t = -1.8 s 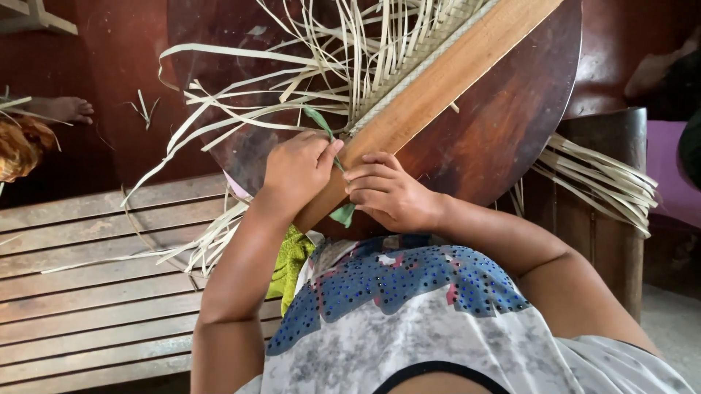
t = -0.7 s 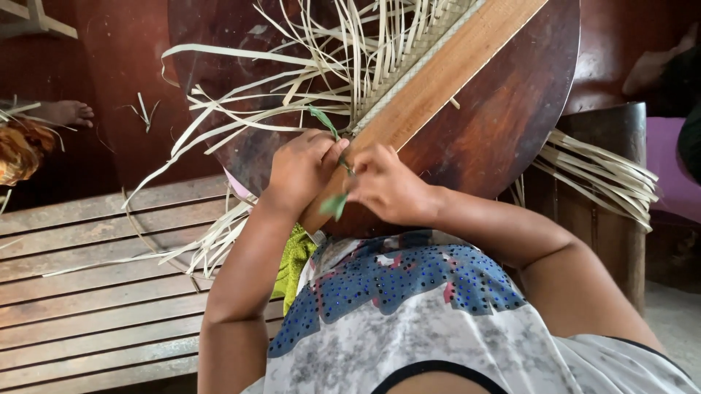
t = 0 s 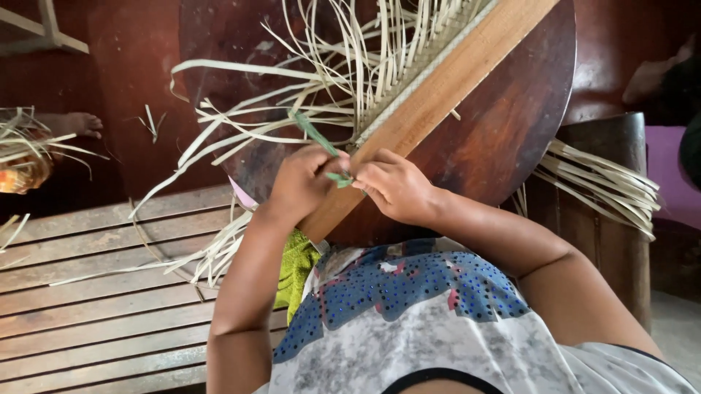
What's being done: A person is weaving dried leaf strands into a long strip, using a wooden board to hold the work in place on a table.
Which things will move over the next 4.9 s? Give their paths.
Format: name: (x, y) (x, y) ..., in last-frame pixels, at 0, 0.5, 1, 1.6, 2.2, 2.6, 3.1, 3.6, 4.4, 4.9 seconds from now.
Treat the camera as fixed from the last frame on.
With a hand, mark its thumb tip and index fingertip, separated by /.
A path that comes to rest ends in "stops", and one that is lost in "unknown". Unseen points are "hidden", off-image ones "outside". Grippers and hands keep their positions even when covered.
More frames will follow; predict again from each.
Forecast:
green tying ribbon: (337, 162) (347, 174) (345, 174) (340, 171) (345, 183) (354, 160) (350, 158) (351, 160) (345, 168) (347, 167)
left hand: (351, 161)/(340, 168) (347, 169)/(346, 162) (346, 159)/(345, 158) (346, 160)/(346, 158) (342, 177)/(349, 175) (349, 180)/(350, 170) (343, 182)/(345, 178) (338, 179)/(342, 176) (332, 153)/(329, 150) (364, 205)/(355, 174)
right hand: (354, 184)/(357, 184) (355, 200)/(346, 188) (362, 196)/(356, 198) (355, 188)/(350, 187) (346, 182)/(350, 175) (352, 181)/(362, 181) (356, 177)/(356, 178) (356, 178)/(344, 184) (367, 190)/(357, 190) (425, 177)/(437, 144)

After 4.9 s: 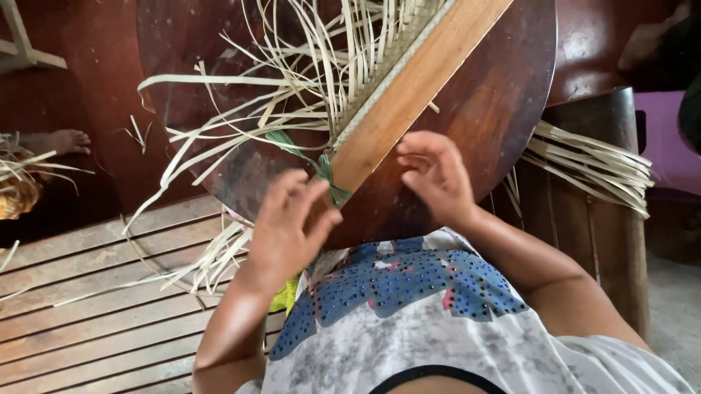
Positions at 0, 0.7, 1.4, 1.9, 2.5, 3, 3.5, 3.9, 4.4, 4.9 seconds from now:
orange-brown wooden board: (416, 79) (407, 75) (320, 67) (312, 71) (362, 84) (471, 79) (498, 87) (494, 92) (478, 85) (476, 85)
pale wooden board: hidden (420, 95) (359, 76) (350, 80) (389, 93) (442, 85) (485, 79) (481, 83) (460, 73) (458, 74)
woven leaf strip with loose strands: (389, 57) (384, 42) (369, 50) (361, 55) (398, 61) (423, 46) (449, 54) (445, 53) (440, 54) (437, 54)
green tying ribbon: (323, 172) (328, 186) (306, 213) (321, 216) (334, 225) (356, 198) (350, 201) (358, 221) (363, 212) (364, 213)
left hand: (344, 209)/(332, 178) (340, 244)/(325, 180) (287, 279)/(306, 197) (286, 283)/(310, 198) (348, 275)/(318, 199) (367, 248)/(345, 187) (359, 229)/(360, 182) (365, 240)/(364, 190) (370, 245)/(367, 202) (367, 243)/(362, 201)
right hand: (405, 175)/(414, 141) (415, 138)/(409, 93) (363, 208)/(352, 203) (445, 172)/(417, 137) (420, 160)/(416, 71) (446, 111)/(445, 66) (486, 117)/(453, 72) (482, 124)/(454, 87) (461, 108)/(443, 63) (461, 107)/(444, 63)

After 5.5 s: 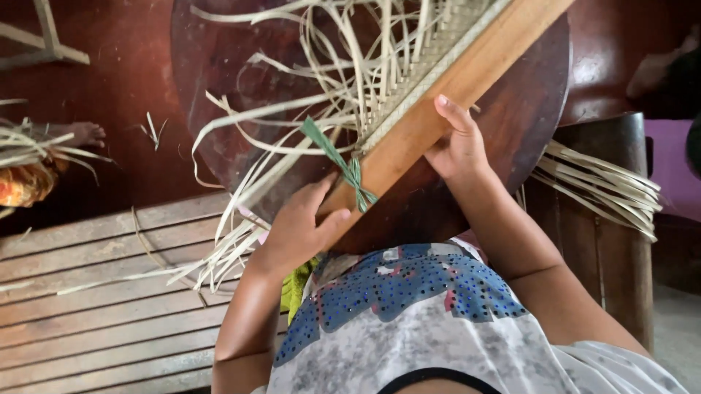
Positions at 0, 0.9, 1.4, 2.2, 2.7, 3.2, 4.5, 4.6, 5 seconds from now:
orange-brown wooden board: (460, 88) (423, 93) (421, 94) (415, 101) (421, 91) (415, 98) (378, 124) stops
woven leaf strip with loose strands: (422, 60) (374, 73) (368, 77) (375, 89) (396, 78) (389, 73) (386, 62) (384, 64) (372, 76)
green tying ribbon: (350, 173) (334, 176) (331, 178) (337, 200) (390, 179) (523, 166) (512, 219) stops
green tying ribbon: hidden hidden hidden hidden hidden (534, 15) (541, 3) (515, 24) (485, 54)
left hand: (351, 214)/(337, 172) (341, 217)/(327, 180) (351, 216)/(326, 178) (352, 219)/(326, 185) (347, 215)/(324, 173) (294, 226)/(277, 180) (384, 150)/(383, 106) stops
right hand: (438, 103)/(440, 86) (393, 143)/(403, 141) (332, 160)/(340, 164) (357, 211)/(367, 205) (441, 192)/(448, 191) (509, 158)/(507, 152) (565, 81)/(533, 104) (533, 69)/(522, 82) (463, 130)/(468, 122)

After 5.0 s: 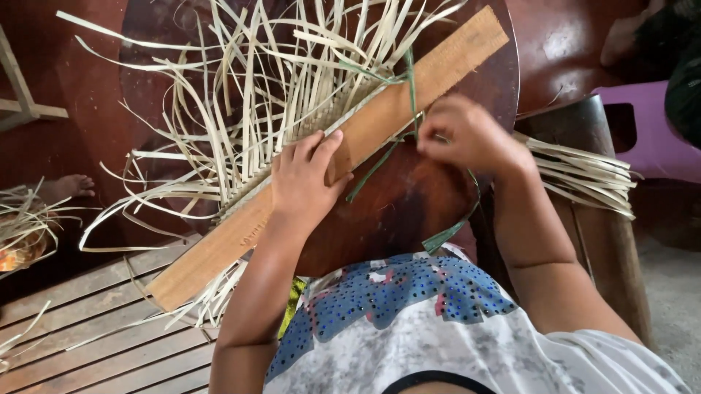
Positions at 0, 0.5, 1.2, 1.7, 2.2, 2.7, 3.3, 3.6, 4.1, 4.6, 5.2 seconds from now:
orange-brown wooden board: (334, 153) (337, 164) (359, 162) (366, 207) (357, 209) (372, 203) (391, 198) (387, 191) (355, 136) (351, 153) (350, 157)
pale wooden board: hidden hidden hidden (336, 153) (335, 150) (338, 148) (330, 142) (331, 136) (301, 96) (268, 77) (328, 130)
woven leaf strip with loose strands: (301, 128) (306, 137) (323, 153) (323, 153) (316, 159) (323, 152) (324, 145) (329, 141) (313, 96) (274, 73) (314, 131)
green tying ribbon: (411, 88) (375, 219) (335, 217) stops
left hand: (349, 178)/(339, 134) (348, 174)/(339, 134) (356, 182)/(349, 150) (376, 216)/(376, 188) (327, 191)/(326, 174) (316, 193)/(321, 161) (312, 189)/(312, 157) (305, 168)/(313, 134) (281, 128)/(290, 87) (267, 100)/(274, 48) (298, 146)/(311, 122)
right hand: (419, 148)/(423, 139) (425, 268)/(428, 266) (422, 162)/(408, 153) (418, 227)/(403, 220) (399, 186)/(394, 177) (397, 202)/(376, 170) (399, 197)/(389, 167) (395, 195)/(387, 161) (366, 140)/(346, 119) (354, 166)/(328, 142) (416, 149)/(417, 130)

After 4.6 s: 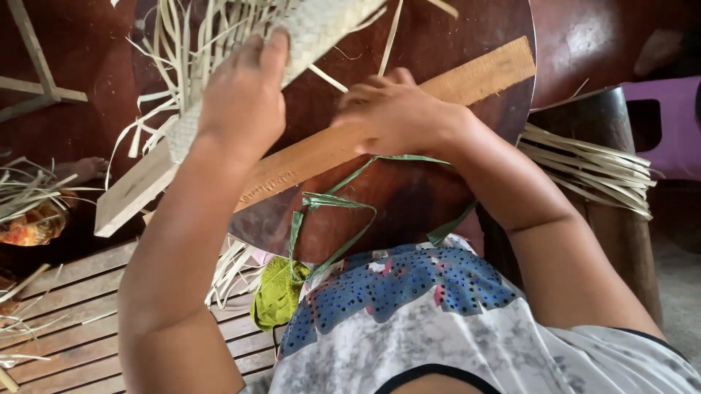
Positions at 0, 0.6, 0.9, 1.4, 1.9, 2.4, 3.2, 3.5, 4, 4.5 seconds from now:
orange-brown wooden board: (350, 137) (352, 142) (358, 146) (365, 139) (365, 139) (365, 139) (365, 139) (365, 139) (365, 139) (372, 138)
pale wooden board: (274, 60) (333, 116) (337, 125) (324, 95) (311, 81) (300, 76) (348, 117) (350, 117) (354, 119) (352, 112)
woven leaf strip with loose strands: (274, 53) (313, 112) (324, 122) (327, 87) (316, 70) (303, 67) (348, 111) stops
left hand: (272, 84)/(280, 29) (302, 131)/(316, 107) (310, 144)/(321, 119) (285, 133)/(304, 90) (280, 116)/(295, 74) (281, 109)/(290, 55) (303, 150)/(328, 116) (303, 153)/(328, 116) (313, 154)/(333, 116) (304, 151)/(328, 109)
right hand: (358, 153)/(333, 128) (424, 138)/(425, 118) (422, 128)/(425, 112) (377, 120)/(368, 92) (334, 112)/(326, 91) (331, 161)/(335, 166) (368, 117)/(369, 107) (381, 115)/(382, 107) (399, 108)/(402, 103) (409, 129)/(413, 93)

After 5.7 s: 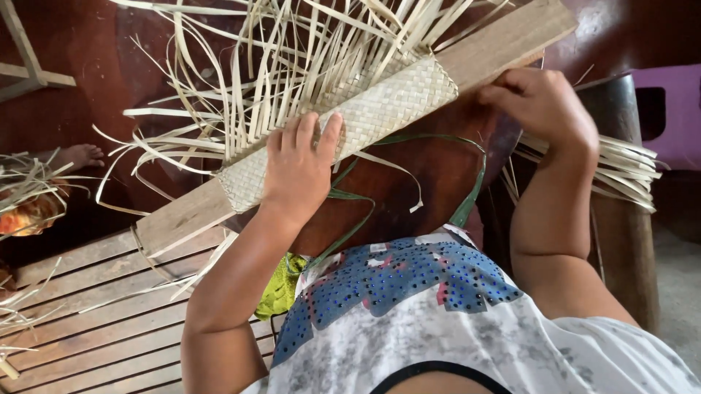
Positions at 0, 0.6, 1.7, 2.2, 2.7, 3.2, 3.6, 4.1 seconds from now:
pale wooden board: (356, 120) (355, 123) (343, 135) (348, 134) (347, 132) (347, 130) (344, 132) (349, 124)
woven leaf strip with loose strands: (337, 118) (339, 121) (322, 131) (330, 123) (332, 122) (331, 121) (336, 116) (327, 110)
left hand: (319, 149)/(334, 116) (334, 170)/(342, 120) (263, 222)/(218, 176) (258, 214)/(214, 175) (258, 214)/(211, 178) (257, 214)/(201, 184) (368, 164)/(333, 149) (450, 116)/(451, 85)
right hand: (483, 94)/(500, 109) (479, 90)/(498, 107) (424, 128)/(399, 78) (473, 109)/(461, 44) (478, 104)/(459, 51) (469, 106)/(453, 45) (470, 103)/(449, 48) (464, 111)/(459, 48)

